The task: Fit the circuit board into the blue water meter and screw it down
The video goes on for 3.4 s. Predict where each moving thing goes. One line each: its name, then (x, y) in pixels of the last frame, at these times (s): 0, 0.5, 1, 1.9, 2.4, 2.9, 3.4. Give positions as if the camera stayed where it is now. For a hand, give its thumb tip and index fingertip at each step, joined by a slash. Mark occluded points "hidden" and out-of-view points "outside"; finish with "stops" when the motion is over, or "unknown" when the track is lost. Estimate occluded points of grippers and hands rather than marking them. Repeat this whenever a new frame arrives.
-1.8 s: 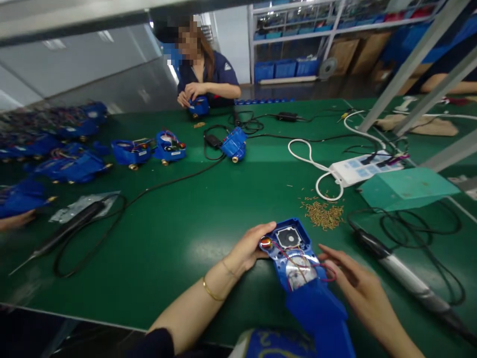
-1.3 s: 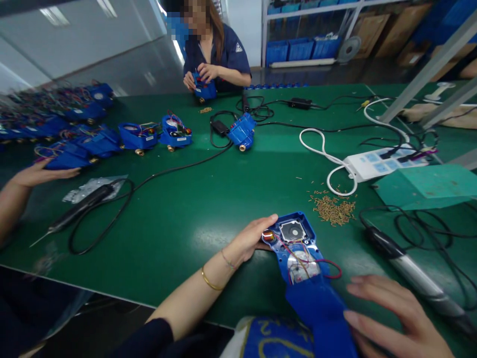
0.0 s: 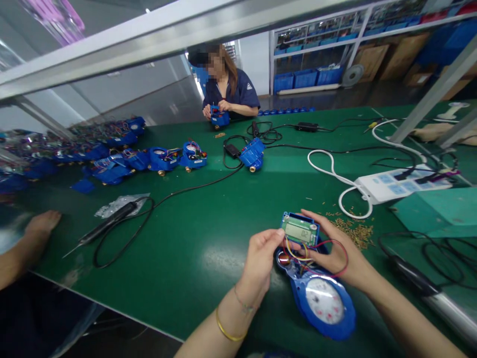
LCD circuit board in blue holder: (300, 231) (298, 235) (306, 235) (323, 242) (327, 240) (328, 242) (322, 244)
left hand: (287, 226)/(295, 247) (301, 235)/(289, 242) (275, 228)/(285, 230) (304, 259)/(308, 261) (316, 254)/(315, 260) (313, 257)/(317, 265) (312, 254)/(316, 269)
right hand: (300, 248)/(300, 214) (300, 250)/(299, 219) (306, 248)/(306, 219) (316, 254)/(325, 226) (320, 253)/(332, 225) (321, 255)/(334, 226) (318, 256)/(325, 226)

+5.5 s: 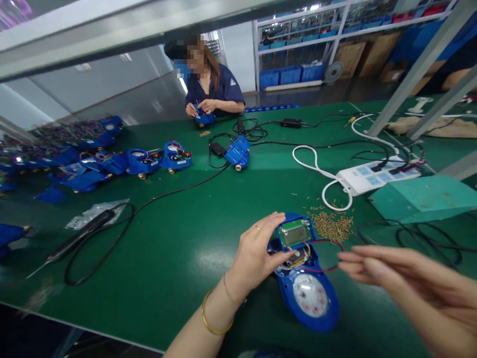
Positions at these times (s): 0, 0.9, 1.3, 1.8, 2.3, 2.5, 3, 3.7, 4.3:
LCD circuit board in blue holder: (295, 233) (294, 231) (288, 232) (286, 236) (283, 236) stops
left hand: (297, 255)/(288, 220) (291, 249)/(289, 224) (293, 248)/(277, 221) (292, 254)/(275, 227) (287, 255)/(273, 227) stops
right hand: (365, 262)/(350, 244) (305, 250)/(310, 263) (306, 249)/(305, 249) (303, 246)/(300, 259) (298, 250)/(299, 255) (297, 251)/(299, 255) (295, 249)/(296, 255) (295, 251)/(296, 259) (294, 250)/(296, 261)

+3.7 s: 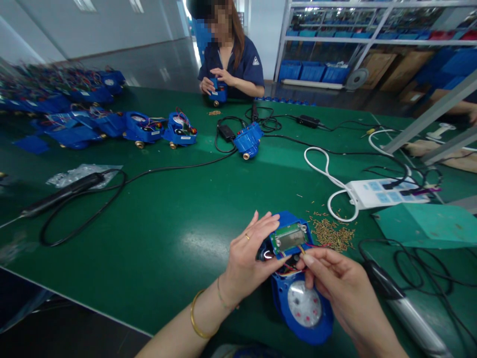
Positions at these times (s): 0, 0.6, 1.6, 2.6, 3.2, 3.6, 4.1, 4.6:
LCD circuit board in blue holder: (290, 237) (290, 237) (287, 235) (287, 241) (293, 251) (293, 250) (292, 249) (288, 243)
left hand: (291, 256)/(281, 226) (291, 257)/(281, 226) (290, 254)/(276, 220) (308, 261)/(291, 229) (310, 276)/(302, 233) (313, 276)/(302, 233) (311, 275)/(301, 233) (308, 267)/(293, 229)
right hand: (302, 256)/(298, 263) (302, 255)/(297, 265) (296, 252)/(295, 258) (293, 253)/(294, 266) (326, 259)/(336, 285) (321, 250)/(322, 264) (323, 253)/(321, 266) (311, 253)/(309, 261)

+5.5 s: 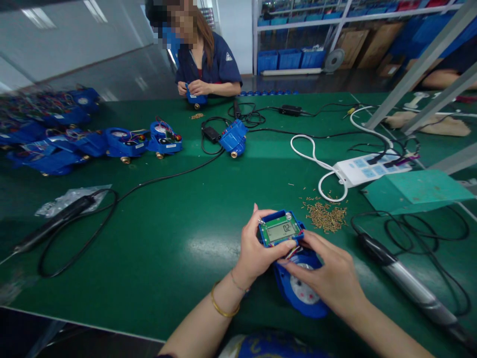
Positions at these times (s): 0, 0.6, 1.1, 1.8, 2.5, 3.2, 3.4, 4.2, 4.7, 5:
blue water meter body: (300, 277) (306, 276) (306, 276) (306, 276) (309, 282) (314, 283) (310, 284) (309, 291) (306, 296) (305, 296)
LCD circuit board in blue holder: (281, 230) (275, 230) (282, 236) (283, 235) (282, 242) (291, 242) (294, 249) (304, 262) stops
left hand: (297, 243)/(280, 216) (292, 246)/(275, 216) (301, 260)/(287, 221) (301, 254)/(285, 220) (300, 266)/(287, 226) (309, 267)/(297, 227) (309, 280)/(297, 232) (317, 286)/(305, 243) stops
right hand: (286, 256)/(294, 233) (302, 238)/(290, 239) (297, 240)/(299, 250) (298, 248)/(294, 243) (311, 244)/(299, 250) (316, 247)/(306, 252) (311, 251)/(305, 265) (303, 266)/(292, 261) (304, 262)/(300, 270) (304, 265)/(297, 267)

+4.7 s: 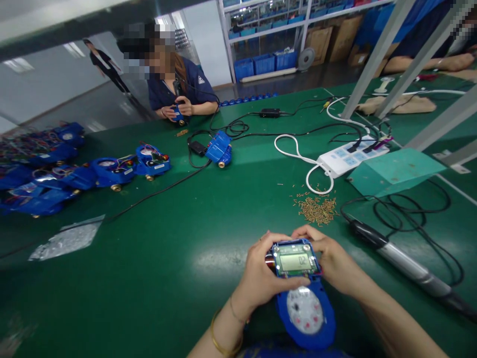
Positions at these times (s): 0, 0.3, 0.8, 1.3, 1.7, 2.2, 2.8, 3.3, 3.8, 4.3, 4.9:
blue water meter body: (302, 295) (302, 296) (302, 295) (302, 295) (304, 296) (307, 297) (310, 301) (306, 298) (304, 297) (303, 294) (302, 290)
LCD circuit board in blue holder: (295, 259) (296, 260) (295, 259) (294, 261) (296, 261) (299, 262) (304, 263) (298, 263) (298, 263) (294, 259) (293, 255)
left hand: (316, 284)/(295, 243) (315, 285)/(297, 245) (315, 287)/(297, 245) (314, 287)/(296, 243) (314, 284)/(295, 244) (320, 288)/(296, 244) (320, 285)/(300, 243) (315, 292)/(298, 242) (308, 290)/(299, 244) (305, 289)/(292, 239) (301, 284)/(290, 237)
right hand: (300, 260)/(296, 270) (300, 264)/(294, 267) (333, 260)/(325, 241) (319, 278)/(310, 263) (319, 275)/(311, 253) (320, 274)/(314, 253) (326, 275)/(319, 252) (321, 276)/(316, 257) (320, 274)/(316, 254) (304, 279)/(303, 241) (296, 272)/(292, 239)

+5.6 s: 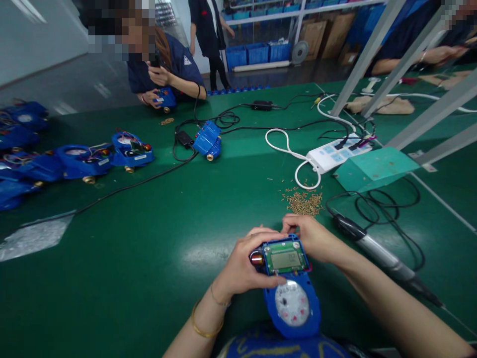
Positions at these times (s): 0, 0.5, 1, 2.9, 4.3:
blue water meter body: (289, 288) (288, 289) (288, 287) (280, 279) (284, 285)
left hand: (292, 289)/(287, 239) (289, 291)/(287, 243) (290, 287)/(287, 241) (287, 291)/(276, 246) (289, 289)/(271, 230)
right hand: (285, 242)/(288, 242) (284, 248)/(281, 241) (312, 253)/(313, 244) (318, 250)/(311, 237) (266, 243)/(274, 249)

